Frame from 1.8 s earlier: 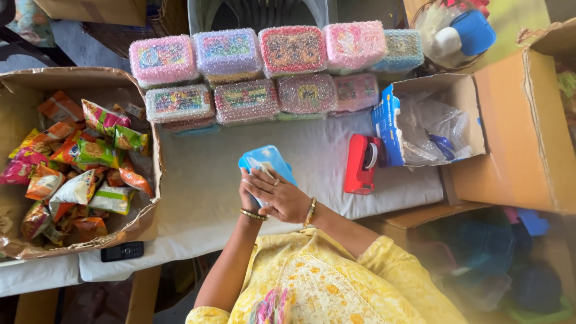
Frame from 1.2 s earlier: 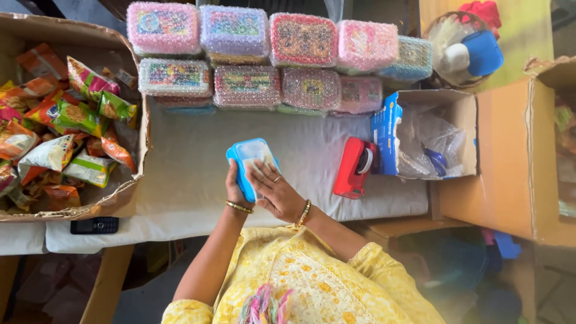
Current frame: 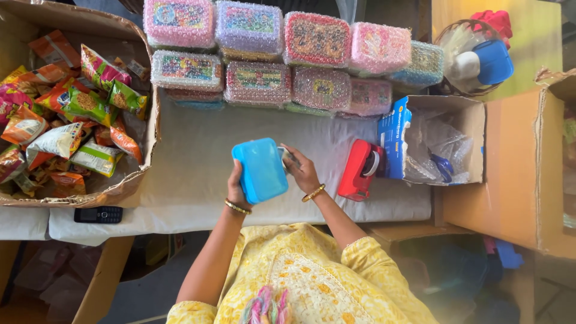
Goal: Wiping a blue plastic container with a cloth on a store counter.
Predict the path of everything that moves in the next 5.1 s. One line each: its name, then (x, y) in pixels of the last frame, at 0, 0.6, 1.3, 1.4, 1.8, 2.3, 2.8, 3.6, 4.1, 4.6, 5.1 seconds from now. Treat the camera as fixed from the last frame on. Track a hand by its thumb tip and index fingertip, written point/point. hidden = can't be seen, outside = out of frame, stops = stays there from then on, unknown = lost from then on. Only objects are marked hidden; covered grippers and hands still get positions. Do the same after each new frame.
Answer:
blue plastic lunch box with hinged lid: (259, 170) (262, 158) (264, 161) (264, 162) (259, 166) (263, 161) (263, 159) (271, 168) (274, 165) (271, 170) (269, 169)
small white cloth: (288, 157) (299, 160) (294, 179) (302, 174) (260, 159) (268, 154) (273, 171) (286, 160) (288, 164) (279, 165) (280, 164)
left hand: (235, 160)/(254, 148) (265, 174)/(238, 145) (270, 183)/(256, 149) (271, 184)/(258, 153) (266, 206)/(269, 184) (263, 205)/(271, 183) (261, 203)/(271, 185) (260, 189)/(264, 168) (261, 185)/(266, 158) (266, 184)/(259, 167) (267, 184)/(253, 170)
right hand: (283, 160)/(280, 146) (299, 160)/(303, 151) (294, 177)/(297, 178) (300, 176)/(303, 172) (265, 160)/(260, 144) (274, 161)/(265, 148) (277, 178)/(270, 168) (293, 157)/(290, 152) (290, 167)/(294, 157) (281, 171)/(279, 154) (280, 170)/(278, 155)

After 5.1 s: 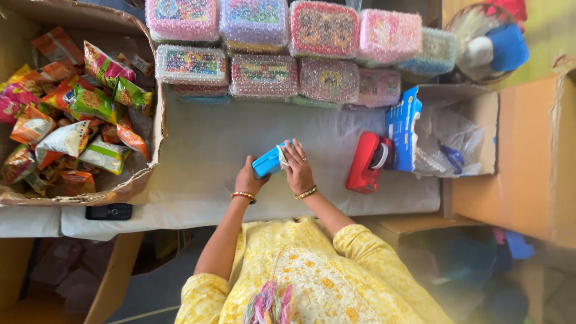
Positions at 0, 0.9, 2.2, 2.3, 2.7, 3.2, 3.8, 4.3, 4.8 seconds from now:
blue plastic lunch box with hinged lid: (272, 160) (288, 157) (268, 168) (275, 161) (276, 162) (280, 158) (284, 154) (269, 161) (271, 160)
small white cloth: (284, 155) (297, 146) (271, 156) (250, 174) (292, 145) (280, 153) (279, 158) (288, 149) (294, 146)
left hand: (271, 175)/(257, 162) (285, 171)/(279, 153) (266, 179)/(254, 168) (262, 176)/(256, 170) (272, 179)/(260, 166) (284, 170)/(273, 156) (280, 171)/(274, 150) (265, 178)/(252, 162) (271, 176)/(255, 165)
right hand: (284, 161)/(282, 146) (298, 151)/(296, 139) (268, 165)/(266, 153) (252, 183)/(247, 170) (290, 150)/(295, 145) (285, 161)/(281, 146) (279, 165)/(277, 152) (287, 150)/(288, 142) (292, 151)/(294, 145)

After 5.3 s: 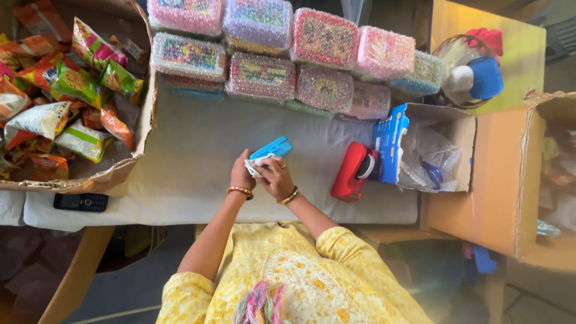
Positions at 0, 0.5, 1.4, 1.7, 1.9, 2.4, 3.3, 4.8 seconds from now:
blue plastic lunch box with hinged lid: (270, 152) (257, 155) (257, 155) (256, 156) (260, 154) (258, 153) (255, 155) (260, 145)
small white cloth: (256, 167) (272, 144) (252, 165) (270, 142) (245, 157) (249, 147) (266, 157) (269, 164)
left hand: (261, 165)/(255, 153) (251, 180)/(232, 143) (248, 179)/(235, 144) (252, 181)/(237, 145) (248, 179)/(235, 144) (249, 180)/(235, 143) (248, 181)/(234, 145) (255, 174)/(254, 137)
right hand: (255, 175)/(254, 165) (275, 147)/(279, 143) (255, 176)/(247, 167) (268, 147)/(267, 136) (244, 168)/(239, 158) (249, 153)/(244, 143) (267, 164)/(262, 152) (269, 162)/(269, 159)

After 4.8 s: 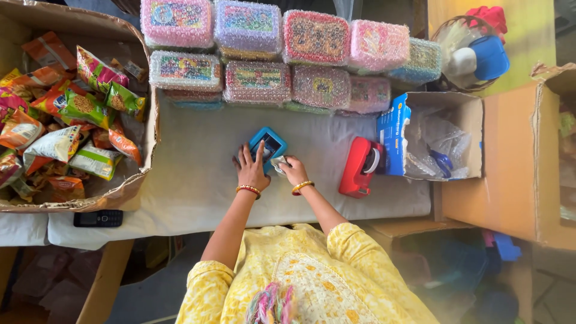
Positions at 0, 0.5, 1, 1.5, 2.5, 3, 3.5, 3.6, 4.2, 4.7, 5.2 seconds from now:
blue plastic lunch box with hinged lid: (267, 148) (271, 152) (270, 154) (261, 155) (264, 159) stops
small white cloth: (279, 165) (280, 174) (287, 171) (288, 185) (265, 142) (251, 144) (252, 147) (268, 133) (274, 136) (252, 143) (262, 135)
left hand: (266, 176)/(261, 141) (262, 172)/(266, 141) (268, 167)/(253, 139) (238, 150)/(221, 147) (271, 197)/(255, 162) (273, 199)/(259, 165) stops
right hand: (279, 163)/(279, 160) (279, 169)/(276, 170) (288, 177)/(287, 173) (292, 181)/(288, 179) (269, 145)/(264, 142) (252, 146)/(246, 141) (256, 153)/(249, 150) (269, 137)/(265, 135) (274, 139)/(274, 135) (252, 145)/(249, 142) (267, 136)/(263, 137)

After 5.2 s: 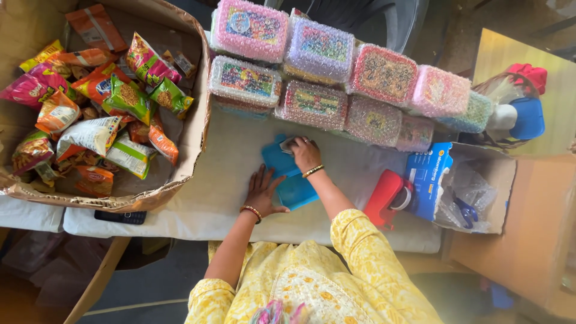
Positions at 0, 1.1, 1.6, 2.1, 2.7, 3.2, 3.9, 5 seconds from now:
small white cloth: (288, 146) (273, 165) (278, 153) (289, 147) (288, 163) (273, 156) (289, 144) (298, 158)
right hand: (293, 148)/(289, 148) (280, 168)/(269, 159) (279, 159)/(275, 152) (292, 151)/(287, 148) (290, 167)/(287, 163) (274, 161)/(269, 154) (293, 145)/(290, 145) (304, 158)/(302, 155)

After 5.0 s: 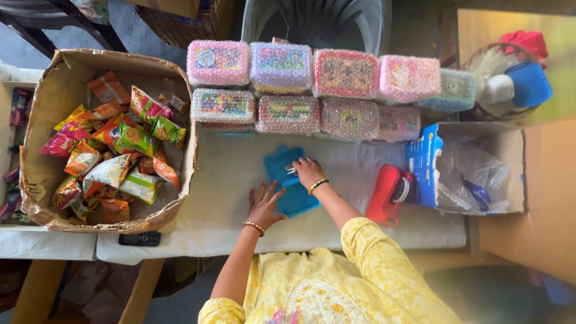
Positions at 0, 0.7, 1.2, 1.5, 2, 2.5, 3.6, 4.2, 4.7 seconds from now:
small white cloth: (292, 168) (275, 164) (291, 156) (297, 155) (299, 159) (292, 159) (306, 162) (287, 176) (304, 154)
right hand: (297, 168)/(295, 165) (275, 167)/(273, 161) (295, 156)/(291, 157) (303, 156)/(299, 154) (304, 161)/(301, 160) (295, 161)/(293, 157) (306, 166)/(306, 161) (293, 178)/(286, 176) (306, 155)/(304, 155)

